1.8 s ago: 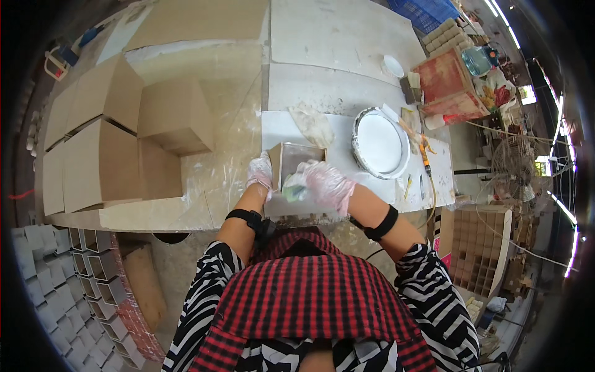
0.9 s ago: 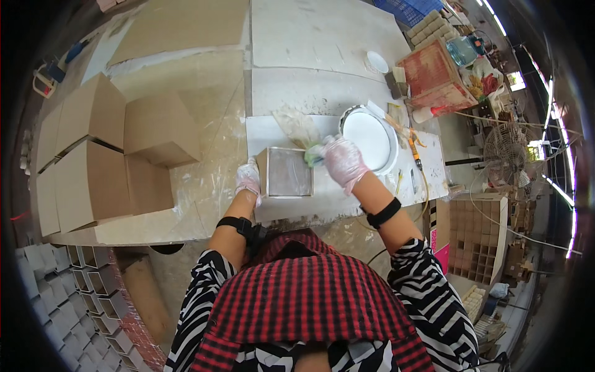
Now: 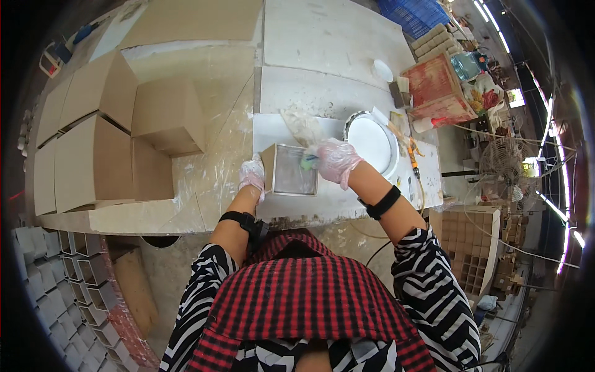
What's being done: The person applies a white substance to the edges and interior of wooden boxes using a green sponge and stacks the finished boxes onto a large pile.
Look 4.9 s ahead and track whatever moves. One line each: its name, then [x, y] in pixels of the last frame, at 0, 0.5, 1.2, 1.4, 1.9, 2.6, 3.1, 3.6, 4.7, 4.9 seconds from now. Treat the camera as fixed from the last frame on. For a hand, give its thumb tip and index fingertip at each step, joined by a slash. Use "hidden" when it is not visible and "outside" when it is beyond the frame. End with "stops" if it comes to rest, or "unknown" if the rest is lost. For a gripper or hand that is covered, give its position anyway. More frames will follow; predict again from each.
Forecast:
small open wooden box: [290, 169] [293, 167] [288, 168] [291, 168] [283, 165] [279, 175] [291, 171] [272, 166] [279, 170] [282, 170]
green sponge: [310, 160] [324, 156] [312, 180] [329, 189] [313, 188] [336, 184] [337, 167] [339, 155] [310, 190] [302, 185]
left hand: [257, 153]/[256, 165] [258, 151]/[259, 163] [255, 151]/[256, 165] [258, 151]/[257, 164] [256, 148]/[258, 159] [252, 165]/[259, 162] [277, 184]/[277, 176] [296, 191]/[290, 187] [271, 204]/[260, 173] [276, 202]/[263, 169]
right hand: [310, 163]/[311, 159] [315, 161]/[322, 155] [308, 184]/[318, 181] [323, 189]/[323, 179] [314, 198]/[313, 183] [341, 173]/[331, 167] [339, 164]/[337, 150] [338, 151]/[336, 138] [307, 202]/[302, 200] [301, 194]/[297, 192]

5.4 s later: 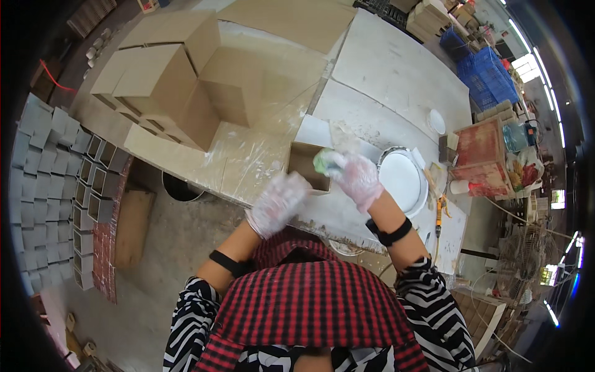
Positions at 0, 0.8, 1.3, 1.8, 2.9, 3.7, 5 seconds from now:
small open wooden box: [308, 167] [307, 169] [308, 168] [307, 168] [311, 162] [312, 164] [325, 172]
green sponge: [325, 163] [286, 148] [287, 140] [281, 137] [338, 142] [333, 187] [369, 206]
left hand: [298, 209]/[309, 187] [312, 206]/[324, 189] [315, 202]/[325, 189] [320, 196]/[322, 192] [316, 195]/[320, 178] [306, 193]/[313, 168] [308, 190]/[312, 185]
right hand: [323, 175]/[318, 170] [294, 151]/[290, 151] [292, 143]/[291, 142] [295, 143]/[287, 136] [338, 149]/[337, 142] [329, 194]/[328, 186] [379, 199]/[374, 194]

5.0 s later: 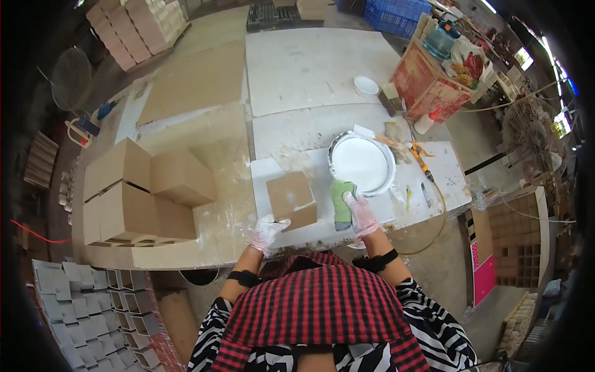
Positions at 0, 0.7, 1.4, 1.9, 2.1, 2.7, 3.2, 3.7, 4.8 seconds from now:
small open wooden box: [291, 200] [290, 209] [296, 200] [306, 196] [295, 192] [287, 207] [265, 212] [265, 204] [273, 192]
green sponge: [342, 203] [359, 173] [383, 170] [311, 173] [299, 211] [258, 172] [266, 177] [261, 184] [256, 192]
left hand: [286, 223]/[287, 216] [267, 221]/[273, 208] [278, 191]/[293, 186] [284, 182]/[303, 176] [274, 184]/[292, 177] [267, 190]/[284, 186] [235, 200]/[254, 193] [237, 194]/[257, 185] [249, 182]/[267, 170]
right hand: [345, 192]/[341, 190] [360, 175]/[362, 169] [384, 159]/[376, 161] [320, 191]/[311, 187] [314, 211]/[300, 208] [267, 180]/[259, 170] [274, 192]/[265, 191] [262, 195]/[258, 185] [267, 196]/[263, 186]

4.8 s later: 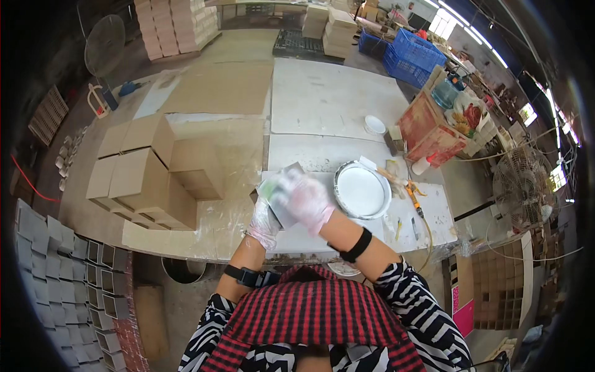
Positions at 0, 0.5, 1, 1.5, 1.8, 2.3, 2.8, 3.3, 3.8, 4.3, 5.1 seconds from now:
small open wooden box: [284, 197] [284, 203] [282, 204] [271, 188] [268, 189] [269, 192] [266, 187] [275, 196] [281, 193] [279, 195] [275, 189]
green sponge: [272, 191] [297, 154] [320, 166] [272, 200] [265, 209] [293, 185] [250, 200] [262, 163] [306, 158] [310, 180] [317, 183]
left hand: [265, 183]/[282, 177] [258, 191]/[280, 185] [259, 192]/[276, 186] [246, 185]/[270, 176] [243, 189]/[268, 182] [249, 183]/[274, 174] [244, 182]/[268, 173] [244, 189]/[269, 176] [249, 186]/[270, 176] [244, 183]/[268, 178] [236, 185]/[267, 173]
right hand: [281, 196]/[279, 187] [297, 158]/[301, 151] [318, 157]/[325, 149] [283, 206]/[277, 194] [278, 217]/[271, 211] [291, 199]/[284, 191] [261, 204]/[254, 193] [268, 168]/[264, 160] [303, 155]/[307, 147] [307, 175]/[310, 162] [313, 183]/[319, 169]

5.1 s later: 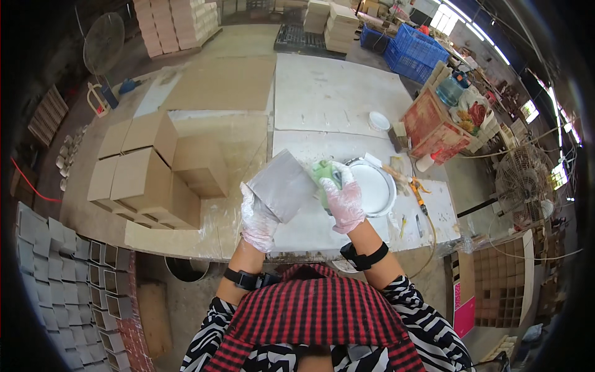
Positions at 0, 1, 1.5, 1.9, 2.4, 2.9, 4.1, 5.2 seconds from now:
small open wooden box: [283, 186] [258, 177] [282, 200] [279, 203] [270, 184] [272, 179] [265, 184] [268, 183]
green sponge: [324, 180] [316, 177] [247, 184] [258, 182] [292, 177] [256, 204] [255, 181] [301, 147]
left hand: [243, 182]/[274, 170] [246, 173]/[252, 161] [258, 184]/[274, 175] [266, 180]/[284, 174] [270, 174]/[279, 166] [267, 184]/[277, 176] [256, 180]/[267, 167] [246, 182]/[263, 168]
right hand: [321, 181]/[326, 166] [316, 175]/[317, 161] [262, 199]/[248, 187] [275, 188]/[265, 181] [285, 192]/[286, 181] [272, 199]/[263, 190] [271, 173]/[273, 164] [286, 162]/[290, 151]

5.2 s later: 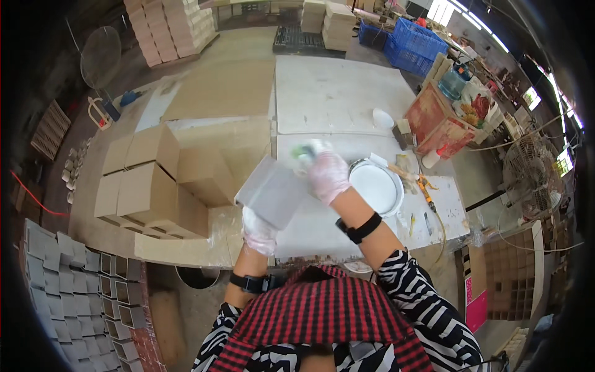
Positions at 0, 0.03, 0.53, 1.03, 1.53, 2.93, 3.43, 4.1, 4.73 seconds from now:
green sponge: [303, 154] [309, 152] [312, 163] [304, 178] [272, 213] [259, 209] [274, 162] [245, 194] [279, 150]
left hand: [250, 192]/[266, 178] [249, 193]/[265, 178] [255, 187]/[267, 180] [252, 185]/[260, 174] [253, 186]/[266, 176] [262, 197]/[275, 186] [254, 195]/[268, 186] [246, 195]/[258, 182] [241, 198]/[256, 185]
right hand: [289, 170]/[293, 159] [301, 161]/[306, 151] [315, 153]/[311, 147] [296, 182]/[295, 170] [281, 215]/[279, 199] [265, 210]/[261, 208] [271, 176]/[270, 167] [258, 186]/[251, 179] [279, 161]/[278, 151]

